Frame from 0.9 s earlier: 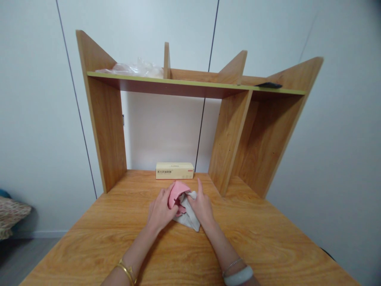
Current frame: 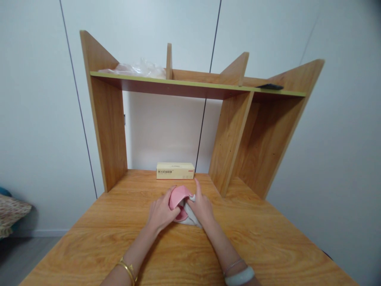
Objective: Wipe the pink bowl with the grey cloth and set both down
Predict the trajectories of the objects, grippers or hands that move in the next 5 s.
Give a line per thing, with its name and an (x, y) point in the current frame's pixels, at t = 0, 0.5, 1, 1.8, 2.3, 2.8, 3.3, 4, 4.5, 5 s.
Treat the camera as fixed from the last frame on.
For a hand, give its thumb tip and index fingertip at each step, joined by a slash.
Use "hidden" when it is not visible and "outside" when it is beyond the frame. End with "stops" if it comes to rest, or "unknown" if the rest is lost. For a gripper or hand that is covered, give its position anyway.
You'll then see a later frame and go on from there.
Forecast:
pink bowl: (180, 201) (181, 197) (182, 191) (183, 192) (181, 201) (180, 201) (178, 200) (184, 194) (180, 201) (182, 191)
left hand: (176, 207)/(174, 187) (175, 205)/(171, 184) (182, 203)/(168, 180) (180, 203)/(170, 181) (180, 204)/(173, 183) (175, 205)/(173, 184) (174, 200)/(171, 186) (184, 203)/(172, 181) (177, 207)/(175, 185) (178, 201)/(171, 183)

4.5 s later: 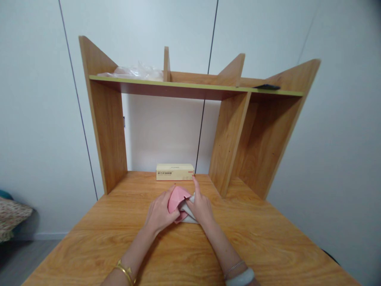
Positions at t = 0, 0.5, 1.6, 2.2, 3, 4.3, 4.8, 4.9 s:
pink bowl: (179, 203) (181, 193) (181, 195) (181, 199) (182, 191) (181, 200) (168, 196) (168, 195)
grey cloth: (189, 211) (188, 212) (189, 212) (189, 213) (186, 214) (189, 213) (190, 223) (194, 235)
left hand: (177, 208)/(175, 186) (177, 202)/(170, 184) (180, 201)/(168, 179) (180, 201)/(170, 181) (182, 201)/(170, 180) (180, 202)/(172, 184) (159, 194)/(157, 186) (159, 193)/(157, 186)
right hand: (188, 198)/(195, 179) (191, 193)/(199, 179) (193, 193)/(197, 180) (192, 195)/(195, 182) (192, 194)/(195, 182) (191, 195)/(195, 181) (187, 227)/(184, 200) (193, 244)/(184, 212)

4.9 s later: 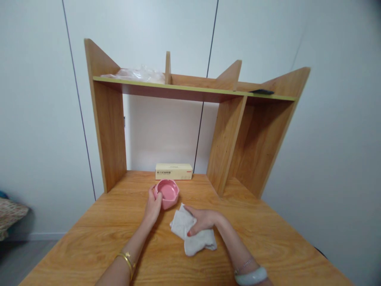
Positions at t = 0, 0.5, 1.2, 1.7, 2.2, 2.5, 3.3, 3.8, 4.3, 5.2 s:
pink bowl: (167, 194) (184, 198) (201, 200) stops
grey cloth: (192, 232) (197, 238) (197, 235) (196, 229) (219, 241) (197, 235) (212, 231) (217, 228) stops
left hand: (159, 192)/(156, 185) (177, 196)/(171, 189) (177, 213)/(184, 214) (180, 221)/(187, 217) (189, 233)/(200, 228) (187, 227)/(193, 226) (177, 217)/(184, 217) (172, 209)/(176, 209) (167, 206)/(169, 210) (167, 207)/(169, 211)
right hand: (192, 241)/(182, 211) (191, 196)/(187, 188) (209, 194)/(208, 196) (202, 253)/(194, 245) (255, 231)/(259, 229) (198, 234)/(197, 228) (208, 211)/(203, 203) (177, 202)/(176, 199) (171, 214)/(166, 204) (171, 214)/(166, 204)

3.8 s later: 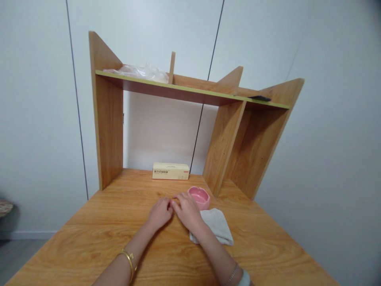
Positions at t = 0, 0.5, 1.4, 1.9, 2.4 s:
right hand: (174, 201)/(173, 198) (167, 212)/(163, 202) stops

